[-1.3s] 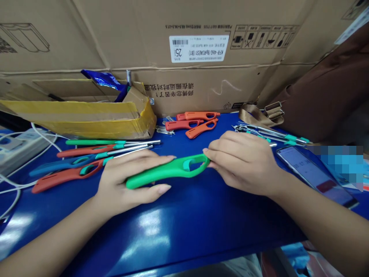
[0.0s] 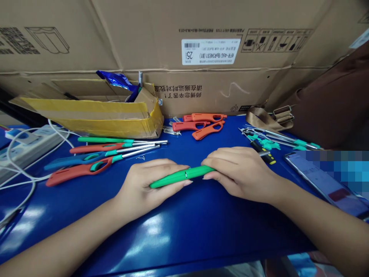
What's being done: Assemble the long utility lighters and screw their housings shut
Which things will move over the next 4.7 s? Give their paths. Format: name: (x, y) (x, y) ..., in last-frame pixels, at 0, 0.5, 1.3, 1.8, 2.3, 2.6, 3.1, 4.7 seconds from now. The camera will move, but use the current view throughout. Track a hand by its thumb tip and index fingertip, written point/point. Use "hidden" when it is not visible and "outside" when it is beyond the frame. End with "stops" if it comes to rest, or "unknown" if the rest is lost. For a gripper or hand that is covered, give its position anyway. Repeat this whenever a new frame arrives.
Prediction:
green long utility lighter: (193, 172) (193, 171) (195, 169) (193, 172) (194, 175) (192, 173) (192, 167) (200, 168)
right hand: (205, 176)/(203, 169) (205, 178)/(199, 163) (213, 170)/(214, 167) (211, 169)/(213, 172) (209, 174)/(215, 181) (204, 173)/(209, 176) (205, 167)/(204, 165) (256, 152)/(259, 147)

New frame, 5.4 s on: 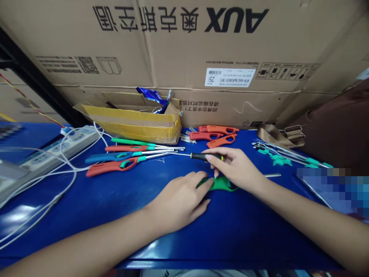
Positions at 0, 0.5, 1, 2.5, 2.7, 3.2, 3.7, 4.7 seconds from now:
black and yellow screwdriver: (201, 156) (189, 156) (232, 147) (260, 152) (260, 156) (256, 160) (254, 160) (252, 160)
left hand: (209, 200)/(214, 183) (204, 194)/(208, 181) (208, 169)/(211, 164) (209, 182)/(209, 184) (209, 181)/(210, 185) (210, 184)/(209, 187) stops
right hand: (203, 157)/(199, 154) (194, 156)/(192, 154) (242, 136)/(239, 143) (278, 136)/(261, 146) (276, 138)/(259, 148) (267, 145)/(255, 153) (265, 144)/(255, 153) (264, 147)/(255, 153)

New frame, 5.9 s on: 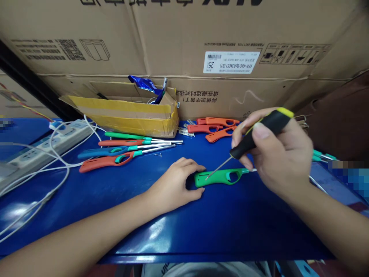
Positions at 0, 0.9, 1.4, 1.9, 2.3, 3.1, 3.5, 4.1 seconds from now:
green long utility lighter: (224, 177) (220, 184) (220, 185) (219, 184) (221, 182) (225, 180) (225, 180) (219, 184)
black and yellow screwdriver: (251, 141) (237, 164) (236, 165) (231, 162) (227, 161) (231, 163) (232, 164) (235, 167)
left hand: (203, 190)/(207, 173) (214, 202)/(214, 179) (208, 196)/(214, 183) (207, 195)/(214, 183) (208, 195)/(212, 187) (207, 195)/(212, 185) (208, 194)/(213, 183) (208, 194)/(211, 185)
right hand: (250, 125)/(246, 125) (227, 171)/(227, 162) (225, 173)/(225, 162) (217, 170)/(220, 151) (227, 170)/(216, 137) (235, 167)/(223, 146) (241, 173)/(222, 146) (223, 171)/(219, 154)

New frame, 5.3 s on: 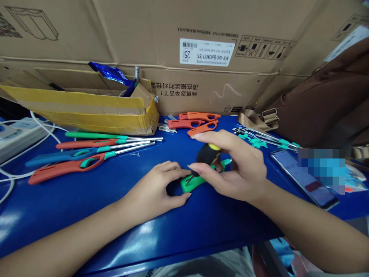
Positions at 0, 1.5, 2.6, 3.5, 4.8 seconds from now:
black and yellow screwdriver: (205, 157) (197, 161) (197, 163) (193, 167) (197, 163)
right hand: (195, 164)/(193, 141) (203, 174)/(183, 145) (202, 172)/(181, 142) (206, 175)/(175, 155) (198, 177)/(177, 146)

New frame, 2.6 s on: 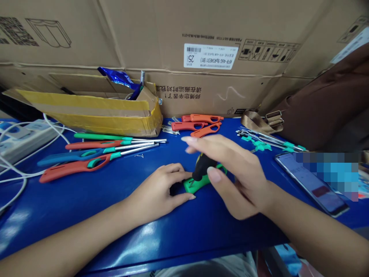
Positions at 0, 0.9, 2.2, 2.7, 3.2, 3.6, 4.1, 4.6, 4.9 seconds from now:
green long utility lighter: (202, 182) (198, 184) (199, 183) (197, 184) (196, 185) (202, 180) (201, 181) (207, 180) (191, 189)
black and yellow screwdriver: (202, 165) (198, 169) (210, 164) (209, 167) (212, 169) (217, 162) (221, 167) (218, 172) (206, 168)
left hand: (195, 195)/(197, 181) (195, 193)/(197, 181) (196, 193)/(197, 184) (195, 192)/(195, 186) (195, 191)/(192, 187) (195, 192)/(196, 183) (194, 191)/(195, 186) (195, 190)/(197, 182) (198, 189)/(191, 185)
right hand: (206, 174)/(186, 145) (211, 177)/(181, 157) (202, 179)/(182, 149) (204, 174)/(177, 151) (200, 177)/(181, 167) (206, 167)/(183, 150) (208, 174)/(182, 161) (208, 182)/(182, 159) (194, 189)/(176, 179)

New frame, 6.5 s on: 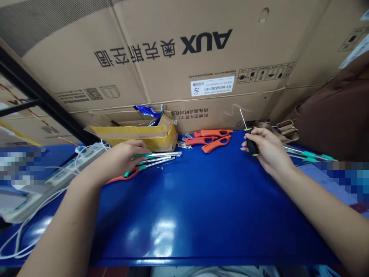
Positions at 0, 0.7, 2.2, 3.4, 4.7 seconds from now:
black and yellow screwdriver: (250, 140) (247, 151) (236, 148) stops
orange lighter housing half: (216, 143) (216, 143) (198, 171) (211, 168) (206, 170)
orange lighter housing half: hidden hidden (197, 175) (206, 178) (210, 189)
left hand: (150, 157)/(152, 161) (154, 162)/(159, 153) (195, 182)/(199, 168) (193, 182)/(197, 160) (194, 186)/(205, 179)
right hand: (243, 135)/(253, 134) (247, 154)/(244, 151) (211, 184)/(200, 172) (220, 161)/(221, 169) (221, 165)/(220, 165)

